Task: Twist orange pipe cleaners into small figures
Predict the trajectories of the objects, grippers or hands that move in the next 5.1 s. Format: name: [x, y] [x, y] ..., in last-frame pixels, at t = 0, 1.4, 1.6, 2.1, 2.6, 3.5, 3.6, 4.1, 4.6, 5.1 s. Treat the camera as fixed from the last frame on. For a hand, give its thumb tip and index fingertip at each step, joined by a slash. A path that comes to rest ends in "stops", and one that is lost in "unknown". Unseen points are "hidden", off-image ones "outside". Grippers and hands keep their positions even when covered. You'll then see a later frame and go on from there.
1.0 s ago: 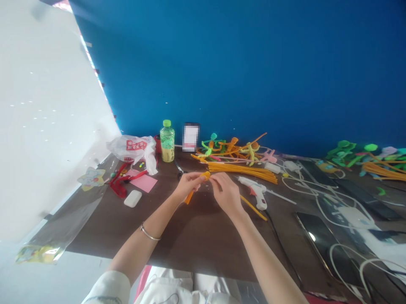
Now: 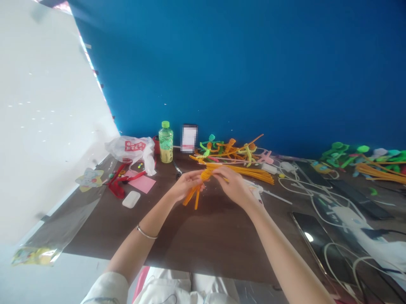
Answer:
orange pipe cleaner figure: [200, 182] [199, 173] [198, 173] [194, 175] [196, 176] [198, 175] [197, 175] [197, 174] [197, 175] [195, 178]
left hand: [202, 180]/[206, 171] [199, 177]/[201, 168] [198, 176]/[200, 168] [195, 175]/[197, 168] [198, 176]/[200, 169] [197, 173]/[199, 172] [196, 173]/[198, 171] [198, 175]/[197, 172] [200, 176]/[198, 172] [197, 172]/[199, 173]
right hand: [217, 174]/[211, 172] [214, 164]/[212, 161] [220, 156]/[220, 153] [196, 166]/[193, 165] [206, 167]/[207, 168] [208, 169]/[206, 171] [203, 172]/[202, 171] [201, 177]/[207, 179] [202, 178]/[201, 177] [202, 176]/[201, 177]

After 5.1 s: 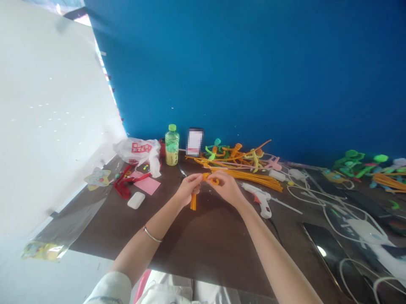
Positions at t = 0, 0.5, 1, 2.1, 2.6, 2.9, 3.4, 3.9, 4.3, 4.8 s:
left hand: [202, 176]/[204, 177] [201, 175]/[201, 180] [203, 178]/[202, 181] [207, 184]/[209, 177] [209, 183]/[206, 180] [208, 181]/[204, 178] [209, 182]/[205, 178] [207, 181]/[206, 179] [204, 179]/[205, 178] [203, 178]/[204, 180]
right hand: [208, 180]/[207, 181] [207, 181]/[207, 183] [209, 183]/[209, 183] [214, 184]/[211, 183] [215, 182]/[212, 182] [213, 181]/[211, 179] [212, 185]/[210, 184] [212, 188]/[208, 186] [218, 182]/[214, 184] [214, 182]/[213, 182]

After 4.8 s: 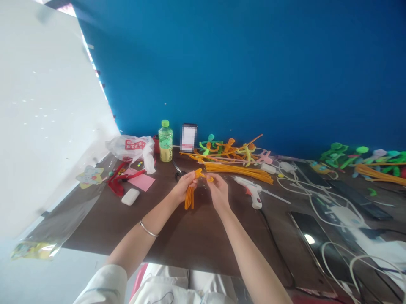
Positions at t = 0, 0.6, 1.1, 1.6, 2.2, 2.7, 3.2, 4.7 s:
orange pipe cleaner figure: [193, 183] [197, 180] [199, 174] [201, 174] [200, 175] [198, 178] [200, 180] [195, 191]
left hand: [196, 172]/[198, 174] [200, 177]/[199, 174] [200, 177]/[200, 172] [196, 176]/[201, 173] [194, 179]/[201, 173] [200, 180]/[204, 171] [205, 180]/[204, 177] [201, 181]/[205, 181]
right hand: [207, 176]/[206, 176] [211, 177]/[214, 180] stops

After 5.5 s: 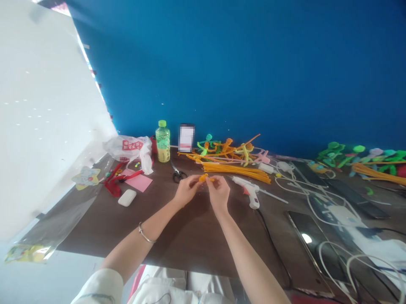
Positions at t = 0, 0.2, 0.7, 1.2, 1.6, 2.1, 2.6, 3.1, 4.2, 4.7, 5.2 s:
orange pipe cleaner figure: [200, 180] [200, 179] [197, 182] [198, 179] [197, 180] [196, 182] [197, 183] [195, 187] [192, 191] [198, 185] [198, 186]
left hand: [202, 183]/[203, 178] [202, 182]/[203, 177] [202, 178]/[203, 177] [202, 182]/[203, 174] [202, 184]/[202, 178] [200, 185]/[199, 180] [203, 185]/[200, 180] [203, 181]/[198, 177] [198, 179]/[203, 181] [204, 182]/[205, 187] [202, 180]/[203, 187]
right hand: [207, 177]/[210, 179] [207, 177]/[210, 179] [208, 177]/[208, 177] [207, 179]/[203, 175] [207, 178]/[204, 176] [206, 181]/[202, 180] [209, 180]/[209, 180] [211, 176]/[212, 178] [206, 179]/[210, 181] stops

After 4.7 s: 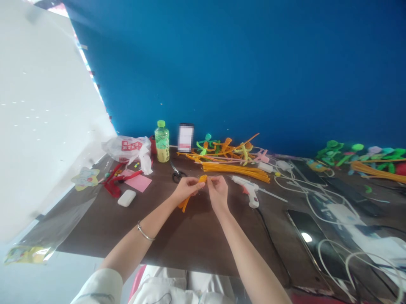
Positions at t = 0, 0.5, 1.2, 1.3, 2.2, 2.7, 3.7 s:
left hand: [203, 181]/[204, 186] [201, 179]/[202, 186] [205, 181]/[203, 186] [204, 181]/[202, 187] [201, 181]/[203, 175] [202, 182]/[203, 176] [205, 183]/[207, 178]

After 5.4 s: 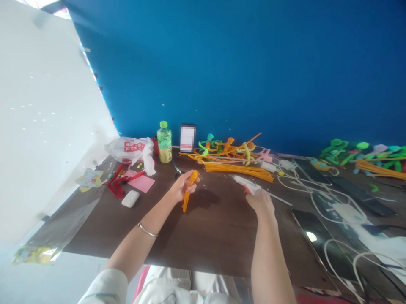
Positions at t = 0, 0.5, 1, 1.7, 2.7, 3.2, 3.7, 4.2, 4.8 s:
orange pipe cleaner figure: [190, 187] [191, 187] [197, 193] [204, 185] stops
left hand: [193, 171]/[198, 175] [196, 172]/[201, 176] [205, 184]/[207, 186] [206, 182]/[203, 190] [209, 187]/[207, 195] [204, 180]/[202, 188] [207, 183]/[208, 186] stops
right hand: [248, 194]/[253, 190] [238, 179]/[237, 176] [211, 181]/[211, 177] [215, 181]/[212, 178] [212, 184]/[210, 180] [215, 182]/[212, 179] [213, 183]/[212, 180] [211, 185]/[211, 181] [210, 187]/[210, 182]

